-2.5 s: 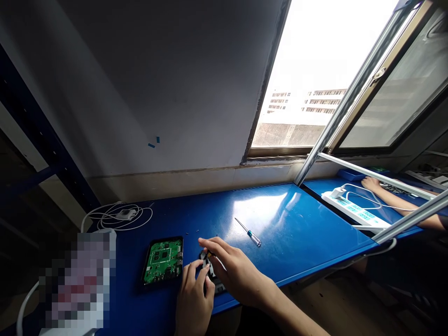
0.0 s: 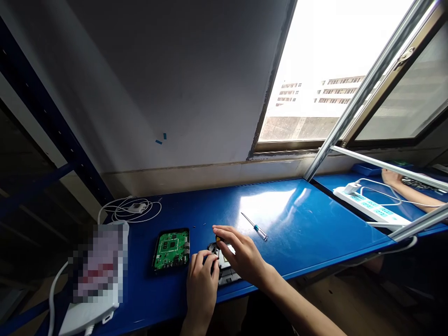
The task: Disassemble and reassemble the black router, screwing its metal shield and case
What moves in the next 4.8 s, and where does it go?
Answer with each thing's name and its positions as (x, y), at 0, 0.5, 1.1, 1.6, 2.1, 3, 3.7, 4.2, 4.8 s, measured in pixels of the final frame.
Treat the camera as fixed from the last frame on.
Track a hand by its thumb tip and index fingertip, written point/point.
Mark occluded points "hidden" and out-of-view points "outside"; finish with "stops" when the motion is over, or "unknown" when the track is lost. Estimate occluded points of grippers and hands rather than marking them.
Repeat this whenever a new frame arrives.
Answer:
right hand: (220, 242)/(213, 231) (216, 244)/(211, 243) (220, 242)/(214, 234) (222, 243)/(213, 228) (215, 242)/(213, 233) (215, 242)/(212, 234) (221, 245)/(216, 235) stops

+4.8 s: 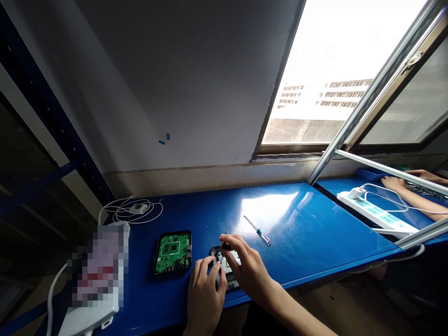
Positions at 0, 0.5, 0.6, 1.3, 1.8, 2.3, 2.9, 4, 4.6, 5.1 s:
black and yellow screwdriver: (225, 247) (224, 248) (223, 246) (223, 249) (234, 242) (257, 243) (258, 250) hidden (261, 247) (261, 247)
green circuit board: (174, 254) (174, 254) (174, 254) (174, 254) (174, 254) (176, 250) (196, 266) (211, 263) stops
black router case shell: (174, 255) (174, 255) (174, 255) (174, 255) (174, 255) (175, 251) (196, 267) (211, 265) stops
black router cover with metal shield: (227, 267) (227, 267) (227, 268) (227, 267) (232, 271) (248, 258) stops
left hand: (219, 269)/(223, 266) (218, 269)/(223, 268) (217, 269)/(222, 267) (219, 269)/(222, 265) (218, 269)/(222, 265) (196, 270)/(193, 263) (194, 299)/(200, 286) (199, 288)/(196, 245) (200, 288)/(199, 238) (201, 290)/(199, 240)
right hand: (226, 250)/(219, 238) (219, 249)/(218, 238) (221, 248)/(218, 237) (221, 250)/(217, 240) (233, 241)/(231, 226) (248, 238)/(247, 231) (249, 241)/(249, 234) (249, 255)/(250, 238) (232, 290)/(221, 256) (238, 283)/(225, 259)

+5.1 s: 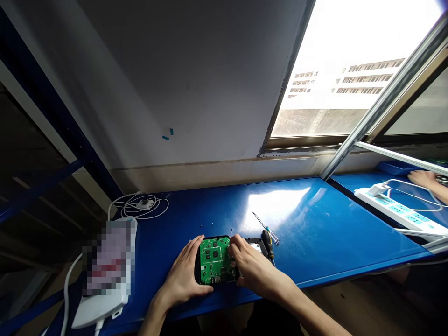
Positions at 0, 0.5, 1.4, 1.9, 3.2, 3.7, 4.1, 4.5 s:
green circuit board: (216, 259) (217, 257) (216, 257) (216, 257) (224, 279) stops
black router case shell: (214, 261) (213, 262) (211, 264) (211, 263) (217, 243) stops
left hand: (207, 287)/(204, 236) (207, 287)/(204, 237) (207, 285)/(204, 235) (206, 291)/(200, 233) (215, 310)/(217, 248) (211, 301)/(216, 250) stops
right hand: (245, 281)/(231, 256) (245, 283)/(229, 250) (240, 264)/(222, 240) (239, 266)/(223, 238) (254, 291)/(235, 256) (245, 310)/(229, 255) (241, 311)/(228, 255) (241, 308)/(229, 255)

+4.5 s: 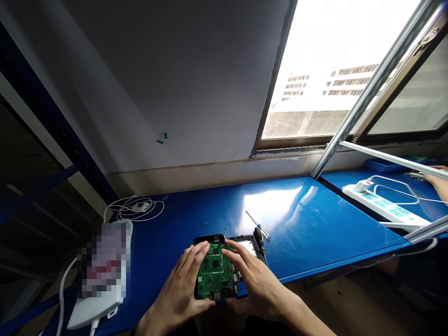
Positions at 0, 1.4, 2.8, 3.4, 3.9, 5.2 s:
green circuit board: (216, 272) (217, 273) (222, 277) (222, 274) (225, 277) (211, 288)
left hand: (205, 297)/(210, 246) (212, 299)/(219, 246) (220, 308)/(199, 242) (212, 299)/(198, 246) (211, 293)/(210, 246) (208, 284)/(200, 242)
right hand: (234, 302)/(221, 251) (225, 307)/(222, 253) (235, 317)/(233, 248) (238, 309)/(235, 242) (242, 311)/(235, 246) (239, 329)/(225, 253)

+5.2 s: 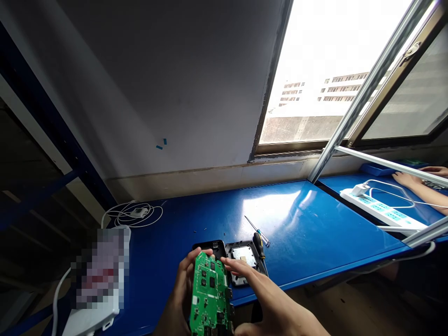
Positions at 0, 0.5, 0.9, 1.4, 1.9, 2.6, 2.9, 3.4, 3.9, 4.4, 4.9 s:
green circuit board: (210, 296) (206, 300) (212, 269) (206, 252) (205, 262) (204, 267) (205, 268) (206, 269) (217, 275) stops
black router case shell: (211, 249) (211, 249) (211, 249) (206, 274) (207, 269) (206, 271) (206, 271) (207, 271) (211, 270) (211, 271) (219, 272)
black router cover with metal shield: (244, 260) (244, 260) (244, 260) (244, 260) (244, 260) (244, 260) (244, 260) (244, 260) (246, 261) (251, 251) (257, 269)
left hand: (207, 292)/(199, 249) (218, 321)/(202, 251) (204, 300)/(188, 244) (202, 289)/(193, 240) (200, 290)/(196, 242) (200, 295)/(199, 248) (200, 296)/(199, 247) (202, 298)/(205, 262) (201, 295)/(204, 262) (201, 294)/(203, 262) (215, 293)/(209, 238)
right hand: outside/(224, 259) outside/(223, 264) (236, 289)/(227, 243) (233, 262)/(216, 230) (235, 269)/(211, 240) (232, 279)/(213, 247) (231, 281)/(215, 247) (227, 286)/(216, 258) (265, 296)/(242, 241) (253, 269)/(246, 226) (243, 296)/(233, 230)

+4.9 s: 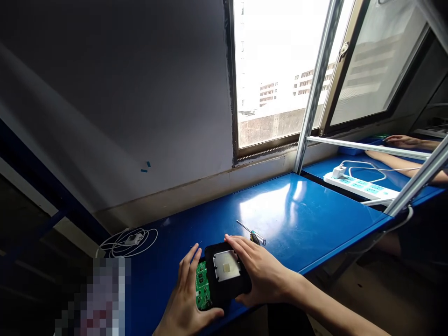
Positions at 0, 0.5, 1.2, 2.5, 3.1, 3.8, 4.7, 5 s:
black router cover with metal shield: (227, 270) (224, 278) (228, 281) (177, 285) (187, 283) (192, 274) (196, 260) (196, 260)
left hand: (215, 308)/(200, 251) (214, 309)/(196, 254) (236, 325)/(210, 260) (190, 267)/(198, 257) (170, 267)/(185, 257) (206, 323)/(200, 265) (203, 310)/(200, 266) (201, 310)/(199, 265)
right hand: (241, 303)/(222, 237) (243, 317)/(222, 247) outside/(220, 250) outside/(209, 252) outside/(220, 248) (239, 328)/(216, 250) (233, 309)/(212, 245) (229, 308)/(212, 248)

